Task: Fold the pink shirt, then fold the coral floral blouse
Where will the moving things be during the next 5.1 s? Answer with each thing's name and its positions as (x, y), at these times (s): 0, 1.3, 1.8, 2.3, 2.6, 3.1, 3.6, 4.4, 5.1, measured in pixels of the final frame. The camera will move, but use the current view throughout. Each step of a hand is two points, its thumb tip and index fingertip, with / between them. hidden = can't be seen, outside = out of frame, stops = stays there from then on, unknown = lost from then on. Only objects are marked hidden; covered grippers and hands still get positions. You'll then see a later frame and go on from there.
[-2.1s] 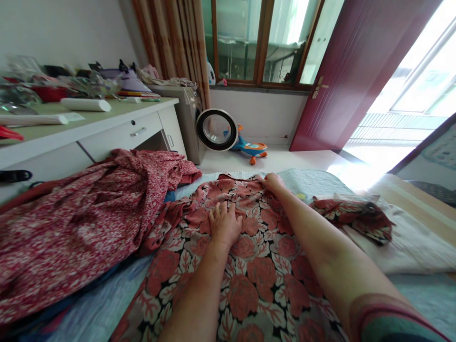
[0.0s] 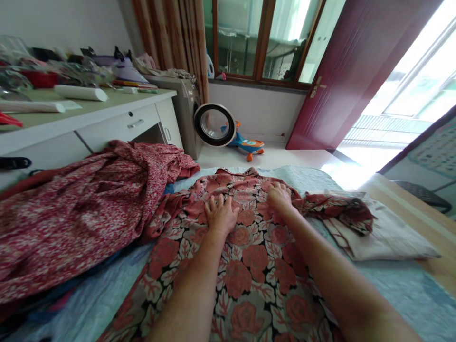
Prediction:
left hand: (238, 207)/(230, 198) (228, 205)/(224, 196) (199, 186)/(197, 185) (176, 181)/(178, 179) (186, 190)/(182, 186) (200, 176)/(198, 171) (210, 182)/(207, 184) (205, 179)/(204, 174) (216, 171)/(215, 172)
right hand: (267, 193)/(266, 189) (235, 203)/(231, 198) (233, 204)/(231, 202) stops

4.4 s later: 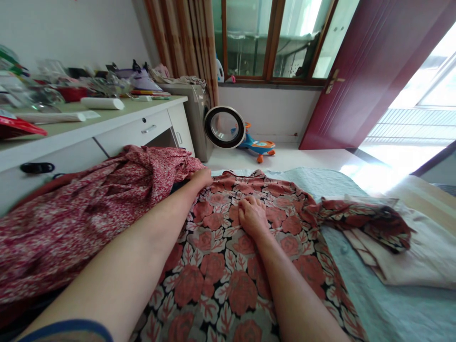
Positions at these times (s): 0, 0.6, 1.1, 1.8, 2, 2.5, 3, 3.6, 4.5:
left hand: (213, 181)/(212, 176) (224, 174)/(223, 174) (216, 176)/(218, 170) (207, 177)/(209, 175) (210, 178)/(208, 173) (224, 192)/(219, 188) (240, 193)/(239, 189) stops
right hand: (240, 208)/(238, 206) (240, 208)/(238, 206) (240, 209)/(238, 206) (241, 209)/(238, 206) (241, 209)/(238, 206) (240, 208)/(238, 206) (250, 207)/(242, 201) (273, 202)/(269, 200) (256, 174)/(259, 173)

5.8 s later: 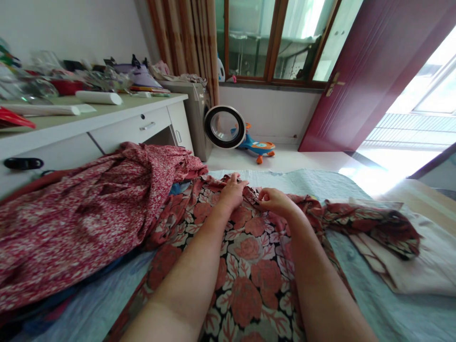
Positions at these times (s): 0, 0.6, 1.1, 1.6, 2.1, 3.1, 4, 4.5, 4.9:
left hand: (241, 189)/(247, 184) (230, 198)/(230, 200) (227, 188)/(232, 188) (234, 196)/(238, 195) (241, 191)/(244, 192) (246, 193)/(246, 193) (242, 190)/(245, 190) (245, 183)/(248, 183) (244, 186)/(251, 188)
right hand: (262, 205)/(259, 203) (263, 204)/(254, 199) (256, 210)/(252, 201) (262, 210)/(248, 208) (259, 202)/(247, 202) (255, 190)/(251, 189) (262, 214)/(264, 203) (265, 197)/(262, 198) (258, 190)/(260, 188)

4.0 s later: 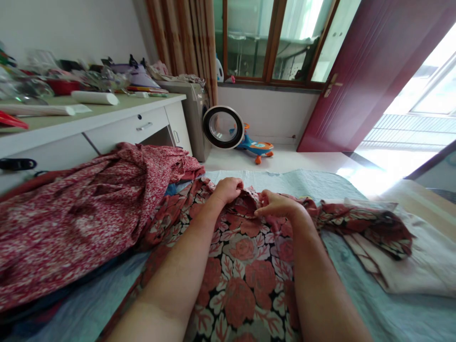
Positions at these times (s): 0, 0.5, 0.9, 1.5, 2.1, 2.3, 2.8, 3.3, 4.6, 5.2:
left hand: (238, 191)/(242, 190) (241, 184)/(245, 184) (241, 187)/(247, 188) (239, 187)/(246, 187) (219, 198)/(227, 181) (221, 186)/(228, 184) (230, 182)/(232, 175) unknown
right hand: (258, 215)/(260, 204) (261, 197)/(258, 199) (254, 191)/(256, 188) (257, 216)/(254, 193) (259, 200)/(251, 196) (261, 191)/(254, 186) (254, 178)/(256, 175) (256, 184)/(250, 181) (245, 188)/(247, 183) (257, 181)/(256, 179)

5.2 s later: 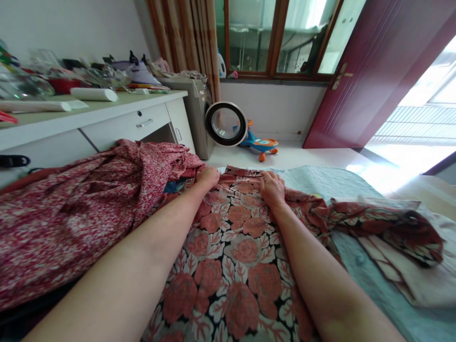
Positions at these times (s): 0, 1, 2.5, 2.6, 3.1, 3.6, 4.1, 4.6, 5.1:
left hand: (221, 174)/(218, 176) (235, 178)/(236, 173) (263, 193)/(260, 184) (263, 193)/(260, 184) (262, 193)/(261, 184) (264, 189)/(261, 181) (233, 173)/(230, 164) (228, 171)/(226, 168) (233, 168)/(231, 168)
right hand: (261, 178)/(260, 175) (278, 178)/(279, 180) (277, 182)/(275, 182) (279, 179)/(276, 179) (270, 175)/(269, 178) (266, 175)/(270, 178) (268, 172)/(265, 170) (270, 175)/(269, 173) (267, 171)/(266, 173)

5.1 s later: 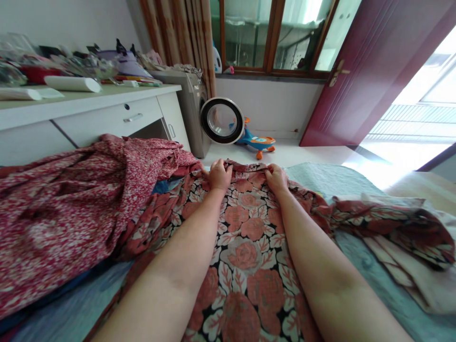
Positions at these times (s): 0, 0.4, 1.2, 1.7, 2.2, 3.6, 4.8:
left hand: (230, 166)/(228, 166) (228, 169)/(220, 162) (245, 180)/(238, 172) stops
right hand: (265, 169)/(265, 171) (266, 174)/(267, 172) (280, 178)/(279, 176) (278, 171)/(273, 169) (284, 178)/(285, 175) (245, 182)/(244, 179) (245, 182)/(244, 180)

